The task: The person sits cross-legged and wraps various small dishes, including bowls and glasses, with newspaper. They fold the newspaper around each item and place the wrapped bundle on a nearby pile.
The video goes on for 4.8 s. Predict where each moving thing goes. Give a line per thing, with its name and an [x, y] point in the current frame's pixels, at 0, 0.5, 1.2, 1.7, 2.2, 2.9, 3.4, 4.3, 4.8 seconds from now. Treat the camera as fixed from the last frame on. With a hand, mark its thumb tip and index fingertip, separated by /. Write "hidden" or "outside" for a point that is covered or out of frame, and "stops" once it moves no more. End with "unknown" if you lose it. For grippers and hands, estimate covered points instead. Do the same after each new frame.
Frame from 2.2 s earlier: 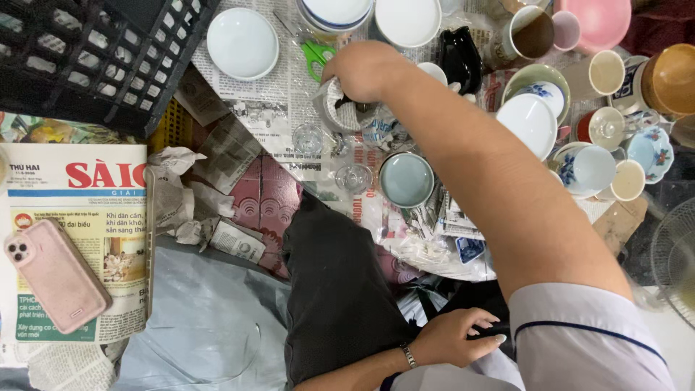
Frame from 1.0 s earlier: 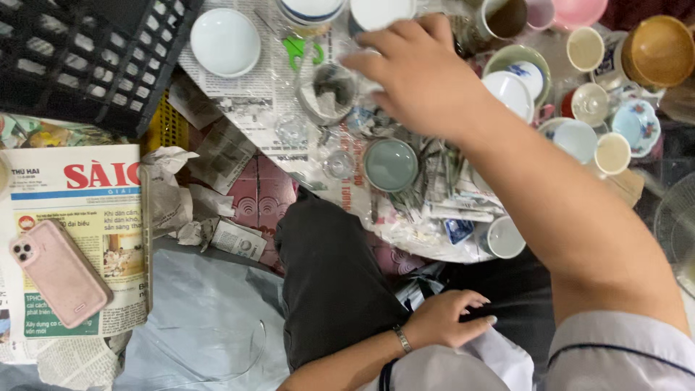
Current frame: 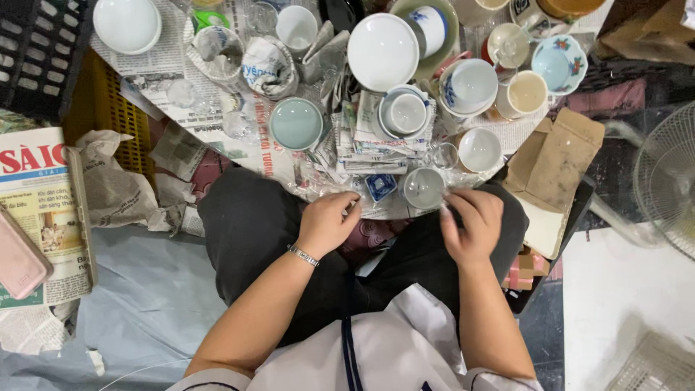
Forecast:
newspaper sheet with blue headline: [326, 54] [326, 54] [326, 54] [320, 46] [326, 163] [370, 239] [368, 238] [373, 270] [356, 233]
left hand: [358, 205]/[356, 198] [365, 210]/[363, 205] [300, 78]/[304, 66] [298, 49]/[297, 45] [312, 184]/[298, 172] [372, 286]/[366, 249] [335, 240]/[341, 236] [331, 233]/[341, 225] [343, 253]/[359, 239]
right hand: [446, 207]/[452, 196] [387, 147]/[418, 115] [386, 146]/[407, 115] [390, 150]/[416, 118] [399, 224]/[416, 191] [377, 260]/[383, 232] [361, 279]/[401, 227] [441, 254]/[431, 244] [446, 227]/[435, 221]

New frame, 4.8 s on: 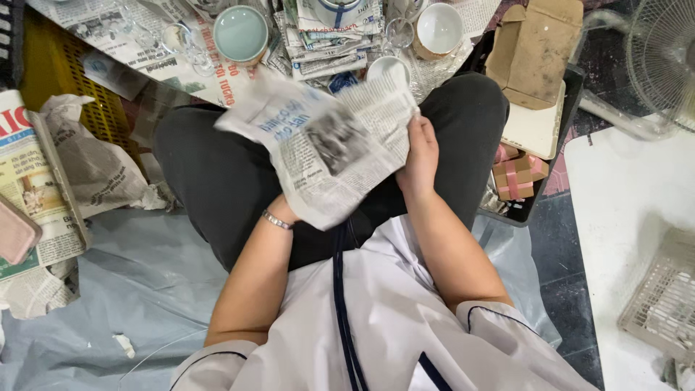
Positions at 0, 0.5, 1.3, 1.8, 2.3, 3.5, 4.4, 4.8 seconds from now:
newspaper sheet with blue headline: [328, 143] [392, 137] [436, 180] [448, 182] [565, 146] [458, 320] [571, 343] [503, 261]
left hand: [316, 160]/[333, 150] [330, 202]/[347, 173] [421, 152]/[390, 94] [389, 158]/[391, 130] [505, 1]/outside [271, 301]/[296, 291] outside/[460, 349] [426, 211]/[424, 177]
right hand: [416, 120]/[405, 117] [526, 131]/[527, 130] [518, 145]/[503, 105] [523, 136]/[567, 95] outside [522, 307]/[516, 304] [555, 292]/[532, 263] [558, 247]/[518, 221]

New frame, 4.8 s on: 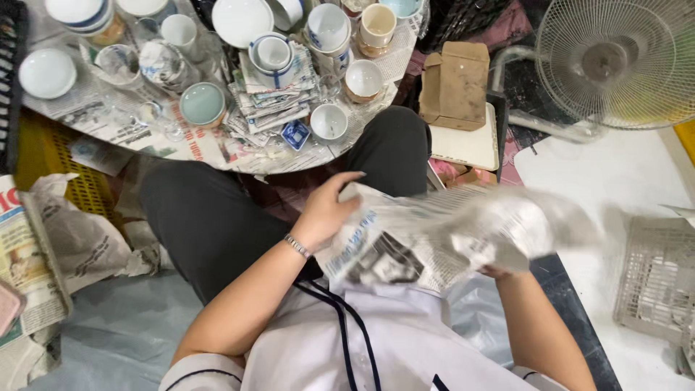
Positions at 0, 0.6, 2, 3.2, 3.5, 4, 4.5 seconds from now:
newspaper sheet with blue headline: [445, 237] [363, 150] [386, 211] [393, 188] [371, 167] [385, 169] [374, 164]
white cup with blue pattern: [286, 11] [286, 11] [286, 11] [286, 11] outside outside outside
left hand: [365, 197]/[360, 170] [348, 182]/[342, 161] [318, 181]/[305, 156] [397, 221]/[411, 186] [404, 218]/[418, 186] stops
right hand: [491, 219]/[461, 206] [422, 297]/[451, 211] [431, 220]/[436, 184] [333, 9]/outside [295, 4]/outside outside outside

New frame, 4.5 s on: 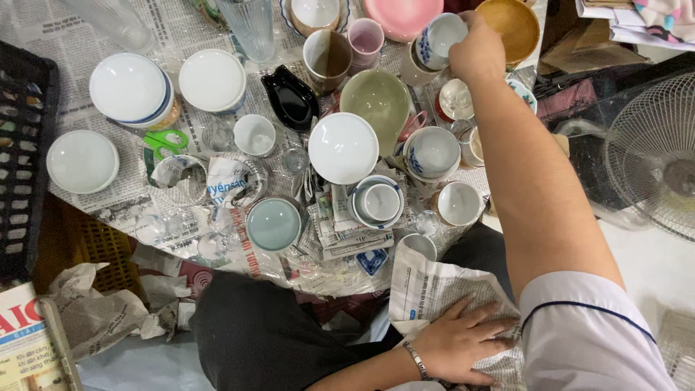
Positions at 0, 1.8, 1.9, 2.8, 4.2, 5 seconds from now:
newspaper sheet with blue headline: [447, 299] [476, 332] [479, 333] [453, 331] [441, 332] [441, 334]
green ceramic bowl with spout: [375, 104] [429, 79] [436, 115] [482, 355] [483, 362] [469, 369]
left hand: [490, 388]/[511, 345] [483, 384]/[503, 339] [482, 375]/[503, 330] outside/[455, 323] outside/[470, 383] outside/[451, 376]
right hand: [462, 46]/[463, 16] [468, 52]/[474, 51] unknown

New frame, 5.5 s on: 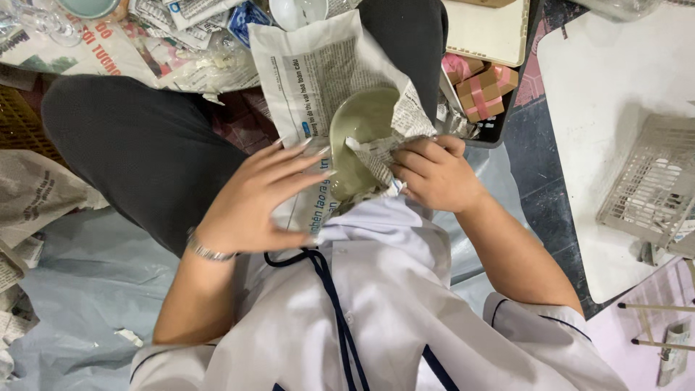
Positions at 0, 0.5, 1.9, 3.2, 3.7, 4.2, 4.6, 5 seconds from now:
newspaper sheet with blue headline: [337, 114] [348, 100] [344, 92] [361, 113] [363, 131] [365, 165] [363, 165] [377, 178]
green ceramic bowl with spout: [367, 136] [368, 127] [361, 117] [377, 126] hidden hidden hidden hidden
left hand: [312, 233]/[317, 175] [355, 203]/[365, 178] [350, 174]/[365, 166] [354, 155]/[331, 130] [347, 158]/[334, 132] [347, 178]/[347, 141] [363, 174]/[344, 151] [353, 178]/[354, 158]
right hand: [401, 186]/[393, 166] [390, 175]/[391, 159] [398, 166]/[387, 125] [357, 215]/[374, 182] [409, 160]/[404, 124] [381, 222]/[387, 196] [382, 220]/[376, 196] [422, 196]/[416, 98]

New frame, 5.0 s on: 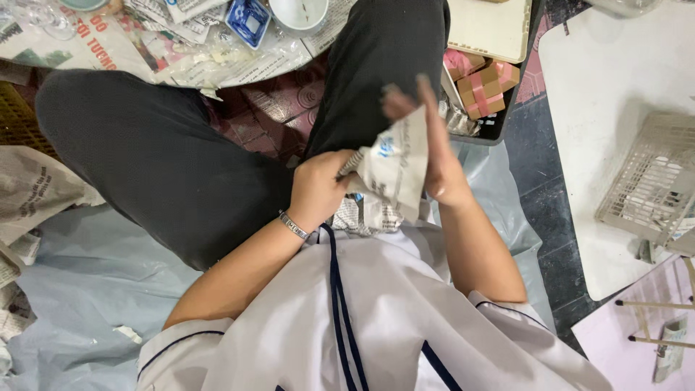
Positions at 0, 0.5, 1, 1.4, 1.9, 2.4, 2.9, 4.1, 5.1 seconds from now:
newspaper sheet with blue headline: [380, 174] [368, 200] [367, 201] [363, 198] [376, 186] [370, 178] [371, 168] [350, 196] [342, 191]
left hand: [356, 174]/[357, 153] [361, 175]/[365, 160] [368, 187]/[378, 165] [368, 172]/[386, 165] [360, 208]/[365, 154] [348, 223]/[348, 202] [336, 191]/[331, 185] [330, 165]/[347, 171] [304, 159]/[323, 175]
right hand: [427, 193]/[421, 93] [386, 189]/[369, 170] [386, 245]/[382, 213] [385, 242]/[384, 207] [364, 230]/[358, 196] [362, 212]/[371, 192] [414, 219]/[389, 153] [369, 152]/[376, 178] [367, 161]/[374, 176]

